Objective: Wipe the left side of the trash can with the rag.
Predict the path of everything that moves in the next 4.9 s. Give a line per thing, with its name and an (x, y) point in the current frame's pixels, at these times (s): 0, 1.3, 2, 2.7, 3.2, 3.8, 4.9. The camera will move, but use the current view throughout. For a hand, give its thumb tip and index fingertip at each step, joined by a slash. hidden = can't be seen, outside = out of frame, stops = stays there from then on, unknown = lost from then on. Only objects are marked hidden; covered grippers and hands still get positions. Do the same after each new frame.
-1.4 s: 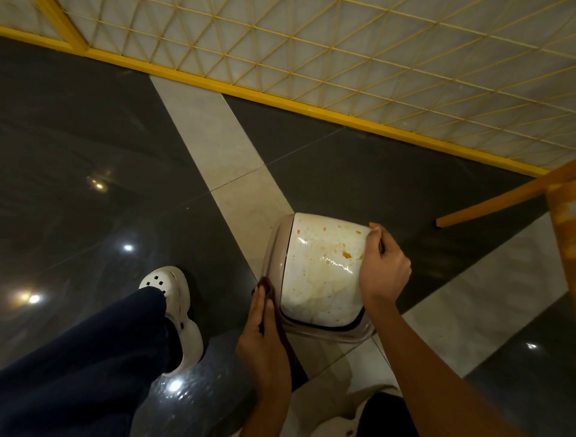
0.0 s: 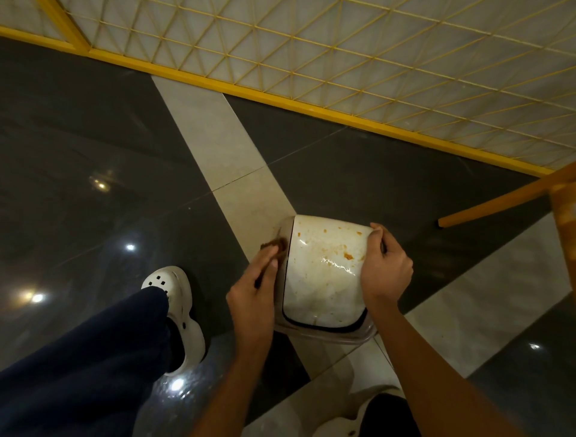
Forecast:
small trash can with white swing lid: (322, 279) (321, 278) (322, 279) (321, 279) (322, 279) (347, 273) (346, 273)
dark brown rag: (275, 250) (274, 246) (288, 216) (284, 218) (274, 243) (330, 338) (297, 237)
left hand: (276, 265)/(272, 245) (272, 255)/(267, 238) (283, 214)/(289, 204) (279, 213)/(289, 205) (269, 244)/(271, 231) (330, 339)/(330, 325) (292, 235)/(293, 229)
right hand: (381, 230)/(373, 223) (381, 230)/(374, 223) (379, 231)/(371, 223) (379, 229)/(371, 223) (379, 229)/(379, 222) (313, 213)/(306, 207) (333, 256)/(348, 227)

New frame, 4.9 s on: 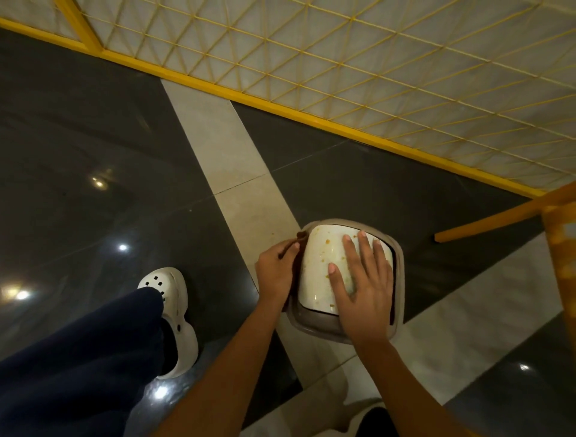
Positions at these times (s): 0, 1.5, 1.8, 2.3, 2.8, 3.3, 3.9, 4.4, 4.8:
dark brown rag: (300, 243) (291, 282) (294, 272) (295, 265) (300, 244) (310, 220) (305, 227) stops
left hand: (295, 241)/(296, 235) (288, 289)/(292, 278) (290, 275)/(293, 266) (292, 269)/(293, 260) (297, 246)/(299, 240) (308, 214)/(307, 210) (300, 217)/(299, 216) (307, 219)/(307, 215) (303, 224)/(305, 220)
right hand: (335, 263)/(350, 235) (336, 262)/(350, 235) (336, 263)/(351, 236) (335, 263)/(349, 236) (336, 263)/(350, 236) (335, 263)/(349, 237) (335, 263)/(349, 237) (334, 264)/(346, 237) (333, 266)/(333, 241)

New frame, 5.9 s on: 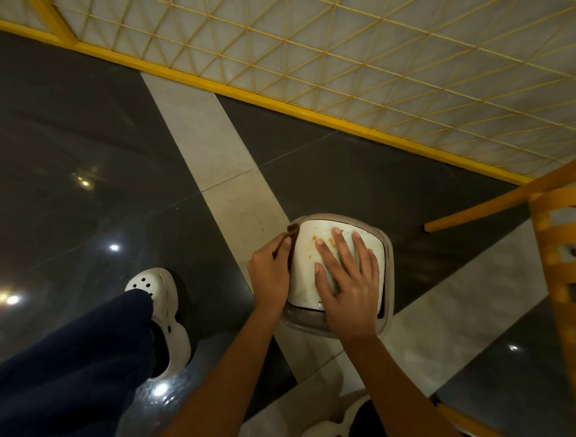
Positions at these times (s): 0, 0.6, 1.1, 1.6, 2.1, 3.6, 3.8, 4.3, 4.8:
dark brown rag: (292, 234) (291, 238) (291, 259) (287, 262) (292, 286) (286, 276) (295, 278) (284, 269) (292, 258)
left hand: (286, 237)/(289, 233) (286, 238)/(290, 235) (287, 264)/(292, 260) (283, 268)/(284, 261) (286, 298)/(281, 285) (281, 280)/(280, 269) (290, 287)/(289, 279) (281, 272)/(283, 264) (288, 265)/(291, 258)

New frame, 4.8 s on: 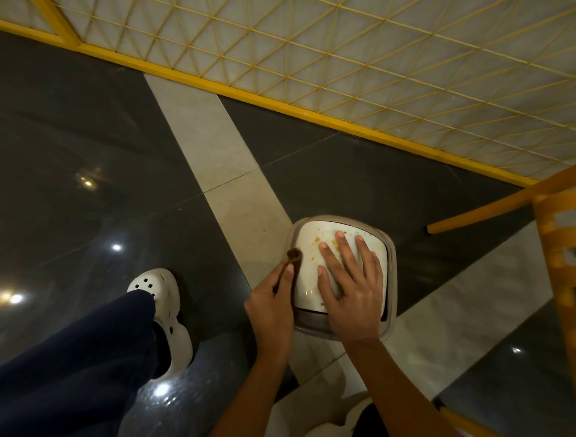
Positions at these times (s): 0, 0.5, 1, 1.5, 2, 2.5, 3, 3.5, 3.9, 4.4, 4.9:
dark brown rag: (294, 260) (294, 251) (297, 229) (299, 227) (305, 216) (312, 227) (305, 230) (310, 227) (314, 223) (314, 227) (312, 271)
left hand: (290, 267)/(293, 260) (287, 254)/(289, 253) (293, 229)/(296, 227) (293, 228)/(296, 225) (300, 213)/(304, 210) (305, 228)/(307, 219) (301, 233)/(303, 228) (304, 230)/(304, 223) (308, 223)/(308, 214) (309, 230)/(305, 222) (310, 283)/(300, 263)

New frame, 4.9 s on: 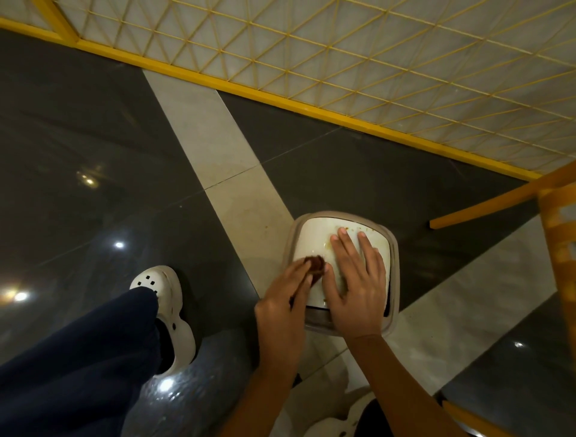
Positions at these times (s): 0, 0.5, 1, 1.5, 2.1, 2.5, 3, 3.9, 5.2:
small trash can with white swing lid: (342, 273) (341, 272) (342, 274) (342, 273) (342, 273) (343, 272) (343, 272) (343, 274) (321, 297)
dark brown rag: (314, 268) (305, 273) (311, 291) (294, 274) (298, 255) (306, 232) (305, 214) (315, 243) (313, 222)
left hand: (312, 279)/(302, 259) (300, 290)/(295, 272) (306, 306)/(299, 285) (295, 280)/(287, 276) (293, 263)/(288, 250) (301, 235)/(300, 225) (299, 209)/(300, 205) (312, 250)/(310, 236) (312, 212)/(315, 209)
right hand: (327, 262)/(334, 234) (328, 261)/(335, 234) (328, 261)/(335, 235) (328, 262)/(335, 235) (329, 262)/(335, 234) (329, 259)/(335, 234) (329, 262)/(335, 235) (330, 260)/(335, 235) (341, 258)/(358, 237)

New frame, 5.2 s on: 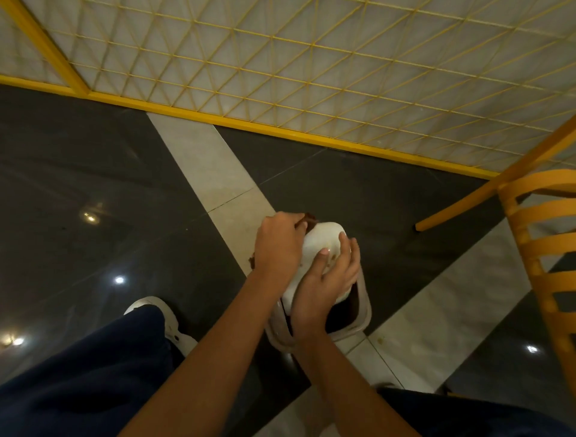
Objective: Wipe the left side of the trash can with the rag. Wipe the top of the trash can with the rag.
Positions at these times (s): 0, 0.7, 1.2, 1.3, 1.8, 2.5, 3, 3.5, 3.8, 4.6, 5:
dark brown rag: (305, 223) (297, 263) (301, 265) (317, 259) (325, 259) (326, 267) (337, 271) (351, 282) (353, 286) (331, 273) (313, 276)
left hand: (303, 215)/(306, 213) (272, 246)/(263, 241) (272, 244)/(265, 235) (274, 245)/(270, 234) (276, 248)/(279, 240) stops
right hand: (330, 249)/(343, 233) (287, 247)/(289, 224) (293, 251)/(289, 233) (310, 239)/(309, 220) (325, 239)/(326, 218) (313, 302)/(316, 257) (335, 278)/(328, 254) (354, 277)/(351, 255) (353, 288)/(354, 261) (313, 296)/(318, 256) (298, 324)/(287, 273)

